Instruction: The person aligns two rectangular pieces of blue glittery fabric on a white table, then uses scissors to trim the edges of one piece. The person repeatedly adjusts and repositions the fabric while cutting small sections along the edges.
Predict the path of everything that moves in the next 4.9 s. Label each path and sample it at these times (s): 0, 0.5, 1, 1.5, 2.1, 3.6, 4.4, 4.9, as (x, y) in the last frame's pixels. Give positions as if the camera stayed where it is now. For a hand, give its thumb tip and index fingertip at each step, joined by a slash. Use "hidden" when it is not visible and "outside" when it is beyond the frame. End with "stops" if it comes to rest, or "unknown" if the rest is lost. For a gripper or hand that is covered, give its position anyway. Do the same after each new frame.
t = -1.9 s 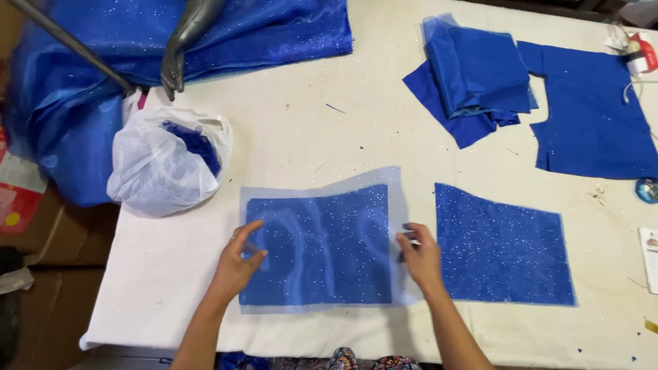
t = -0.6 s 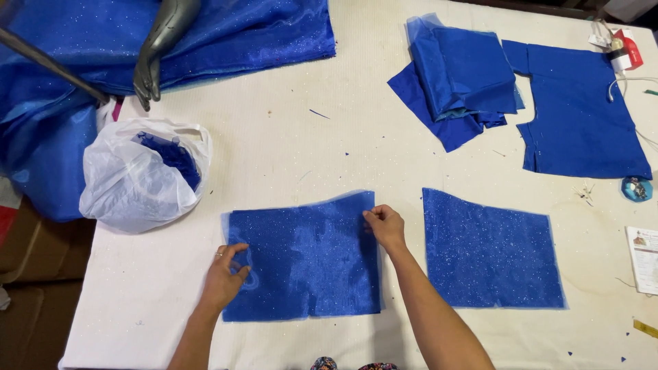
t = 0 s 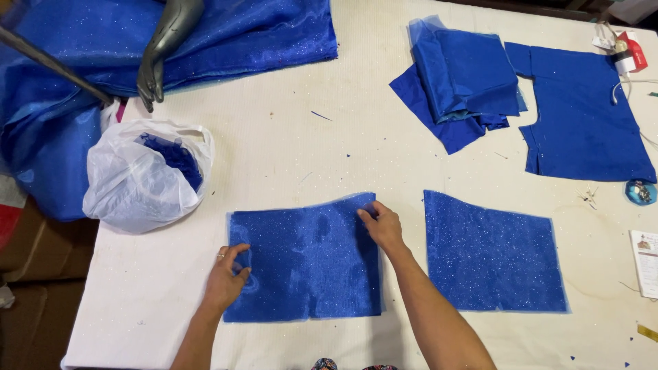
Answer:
left hand: (248, 271)/(251, 247) (247, 269)/(249, 248) (241, 281)/(238, 265) (233, 302)/(236, 289) (233, 302)/(237, 290) (237, 302)/(238, 293) (229, 303)/(222, 292) (232, 301)/(224, 291)
right hand: (359, 210)/(364, 216) (368, 209)/(372, 214) (373, 243)/(378, 245) (382, 299)/(383, 297) (381, 294)/(380, 295) (377, 303)/(381, 305) (377, 289)/(380, 291) (374, 282)/(380, 287)

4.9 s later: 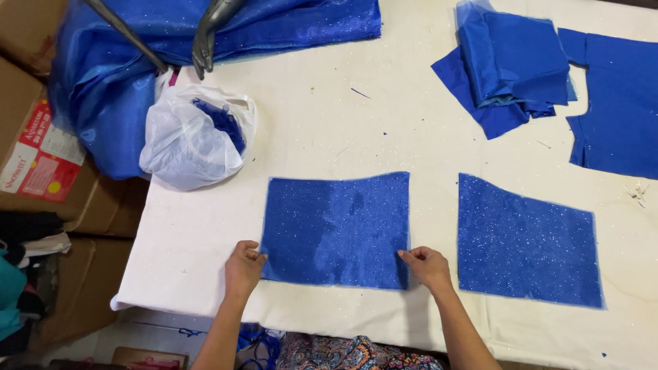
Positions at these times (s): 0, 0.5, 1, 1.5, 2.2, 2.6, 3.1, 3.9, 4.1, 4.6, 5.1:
left hand: (266, 260)/(258, 251) (263, 257)/(261, 252) (266, 255)/(262, 250) (267, 256)/(268, 253) (271, 244)/(267, 251) stops
right hand: (403, 256)/(408, 262) (401, 252)/(410, 263) (400, 245)/(411, 256) (402, 219)/(407, 222) (403, 202)/(406, 204) (407, 186)/(412, 174) (409, 185)/(408, 175) (410, 176)/(411, 177) (411, 176)/(413, 177) (409, 175)/(414, 175) (417, 193)/(415, 191)

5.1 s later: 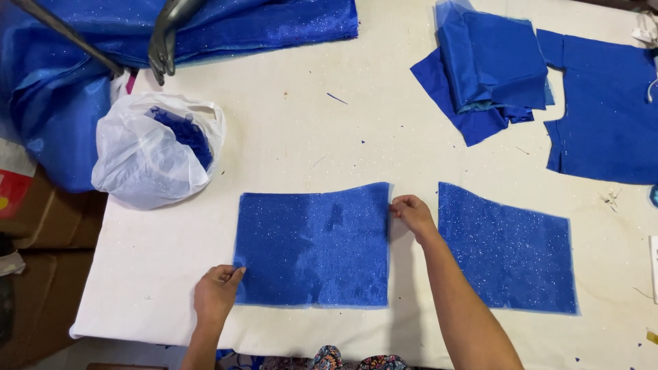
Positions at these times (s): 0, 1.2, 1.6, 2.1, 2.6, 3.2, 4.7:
left hand: (242, 269)/(238, 274) (243, 271)/(239, 275) (246, 273)/(241, 275) (244, 272)/(239, 272) (241, 281)/(237, 284) (249, 216)/(243, 214) (244, 212)/(242, 213)
right hand: (396, 205)/(394, 203) (389, 216)/(393, 221) (390, 209)/(393, 212) (388, 213)/(394, 213) (390, 241)/(395, 236) (388, 238)/(393, 236) (385, 239)/(390, 235)

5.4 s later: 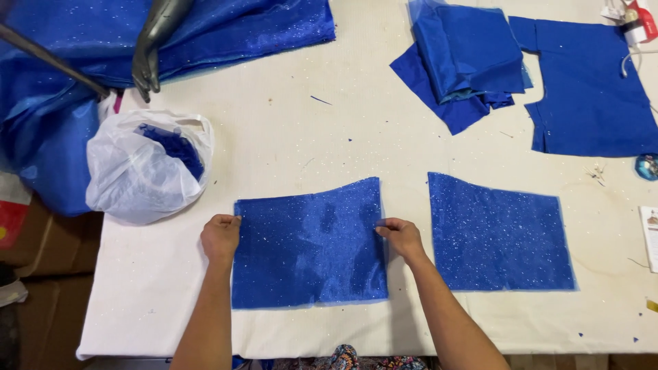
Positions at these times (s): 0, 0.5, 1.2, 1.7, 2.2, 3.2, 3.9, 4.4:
left hand: (236, 220)/(235, 222) (234, 220)/(234, 223) (236, 222)/(223, 216) (306, 271)/(295, 244) (308, 269)/(296, 243) stops
right hand: (377, 229)/(377, 225) (381, 230)/(380, 225) (377, 228)/(380, 224) (379, 226)/(380, 223) (378, 237)/(381, 238) (387, 284)/(387, 284) (386, 282)/(389, 285) (390, 283)/(391, 280)

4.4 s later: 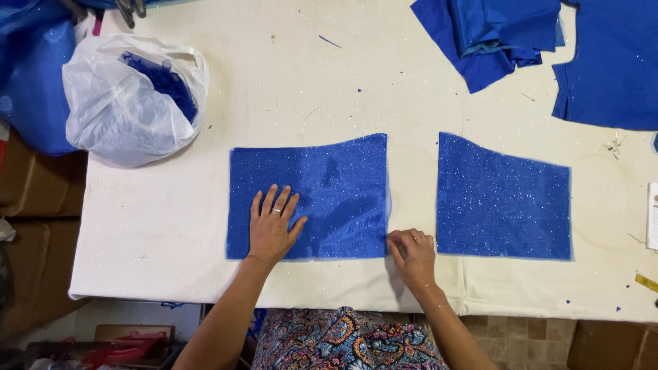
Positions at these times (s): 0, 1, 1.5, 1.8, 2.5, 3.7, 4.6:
left hand: (307, 217)/(297, 195) (315, 229)/(297, 194) stops
right hand: (390, 241)/(391, 238) (341, 193)/(346, 173) (351, 167)/(360, 145) (374, 182)/(374, 162) (403, 259)/(394, 248) (382, 149)/(390, 145) (377, 147)/(390, 137)

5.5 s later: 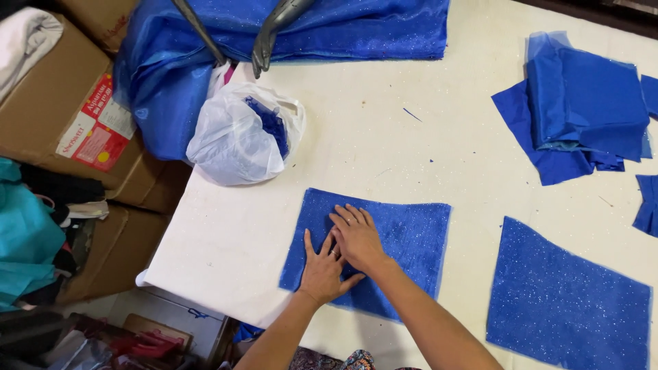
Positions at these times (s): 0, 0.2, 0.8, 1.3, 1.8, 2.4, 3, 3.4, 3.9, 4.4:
sheer blue glittery fabric piece: (366, 255) (366, 255) (368, 254) (368, 256) (364, 254) (366, 253) (365, 252) (367, 254) (365, 253) (254, 282)
left hand: (365, 277)/(356, 242) (364, 276)/(358, 242) (364, 277)/(358, 241) (341, 291)/(330, 262) (338, 321)/(333, 296) (342, 304)/(335, 282) (353, 306)/(336, 280) (359, 291)/(344, 268) (404, 309)/(406, 278) (301, 336)/(294, 313)
right hand: (334, 231)/(331, 216) (364, 238)/(362, 222) (401, 285)/(407, 264) (402, 308)/(406, 289) (401, 304)/(404, 287) (396, 309)/(393, 296) (400, 310)/(397, 295) (464, 361)/(462, 345) outside (624, 362)/(625, 356)

